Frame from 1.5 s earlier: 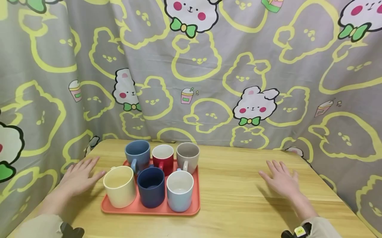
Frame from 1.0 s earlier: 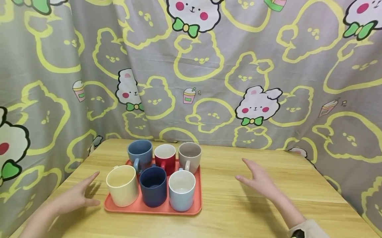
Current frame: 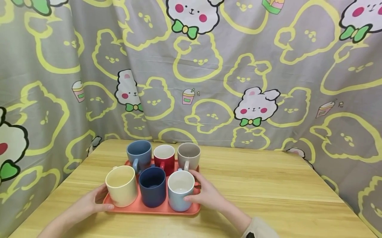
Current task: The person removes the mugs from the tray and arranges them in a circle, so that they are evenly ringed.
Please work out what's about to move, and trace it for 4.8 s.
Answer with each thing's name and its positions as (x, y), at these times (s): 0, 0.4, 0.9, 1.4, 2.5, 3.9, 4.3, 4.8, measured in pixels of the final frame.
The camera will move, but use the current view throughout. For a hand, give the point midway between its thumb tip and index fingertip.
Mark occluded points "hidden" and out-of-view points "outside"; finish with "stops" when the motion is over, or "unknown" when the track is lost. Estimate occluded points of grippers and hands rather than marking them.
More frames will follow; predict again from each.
light blue mug with white interior: (181, 190) (181, 191) (180, 191) (178, 191) (186, 195) (248, 165) stops
right hand: (185, 186) (182, 186) (181, 187) (178, 187) (187, 191) (252, 160) (253, 160) (257, 156)

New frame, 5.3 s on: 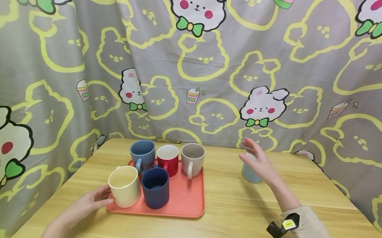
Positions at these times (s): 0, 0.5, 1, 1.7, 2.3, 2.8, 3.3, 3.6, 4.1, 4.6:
navy blue mug: (156, 188) (156, 188) (156, 188) (154, 189) (158, 192) (184, 198) (220, 185) (230, 179) (235, 177) (236, 174)
right hand: (243, 147) (184, 165) (157, 180) (152, 183) (155, 186) (182, 192) (220, 178) (231, 173) (237, 170) (244, 172)

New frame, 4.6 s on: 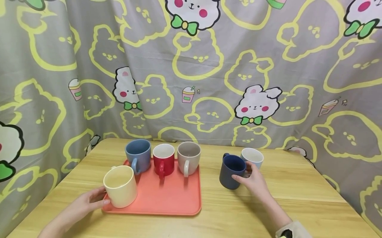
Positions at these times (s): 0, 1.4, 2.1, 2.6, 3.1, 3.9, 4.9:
left hand: (107, 195) (107, 195) (108, 195) (106, 194) (103, 189) stops
right hand: (239, 170) (243, 160) (186, 161) (142, 178) (122, 180) (114, 186) (122, 187)

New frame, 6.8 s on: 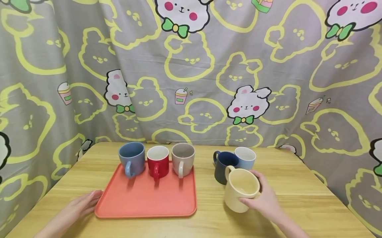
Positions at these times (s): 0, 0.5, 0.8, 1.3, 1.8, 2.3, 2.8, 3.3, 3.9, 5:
pale yellow mug: (241, 190) (273, 186) (273, 181) (267, 177) (264, 174) stops
right hand: (245, 187) (278, 181) (280, 175) (274, 173) (269, 170) (270, 171) (277, 161) (244, 150) (191, 165) (182, 170)

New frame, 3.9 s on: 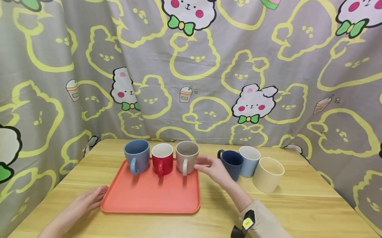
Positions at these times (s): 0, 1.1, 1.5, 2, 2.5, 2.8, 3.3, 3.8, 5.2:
gray-beige mug: (187, 157) (189, 159) (193, 159) (214, 171) (231, 186) stops
right hand: (195, 163) (186, 168) (194, 173) (220, 191) (238, 209) (236, 210) (233, 207) (243, 196) (171, 153)

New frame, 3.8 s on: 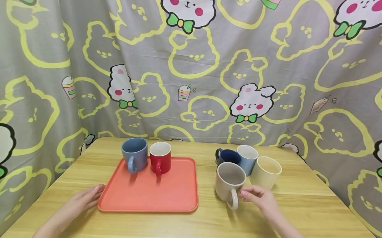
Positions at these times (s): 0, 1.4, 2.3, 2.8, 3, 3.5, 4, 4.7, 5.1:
red mug with white interior: (161, 157) (161, 157) (161, 158) (161, 160) (159, 163) (164, 157) (203, 145) (272, 156) (289, 179)
right hand: (241, 195) (169, 152) (154, 170) (156, 169) (156, 169) (163, 169) (206, 164) (280, 182) (302, 207)

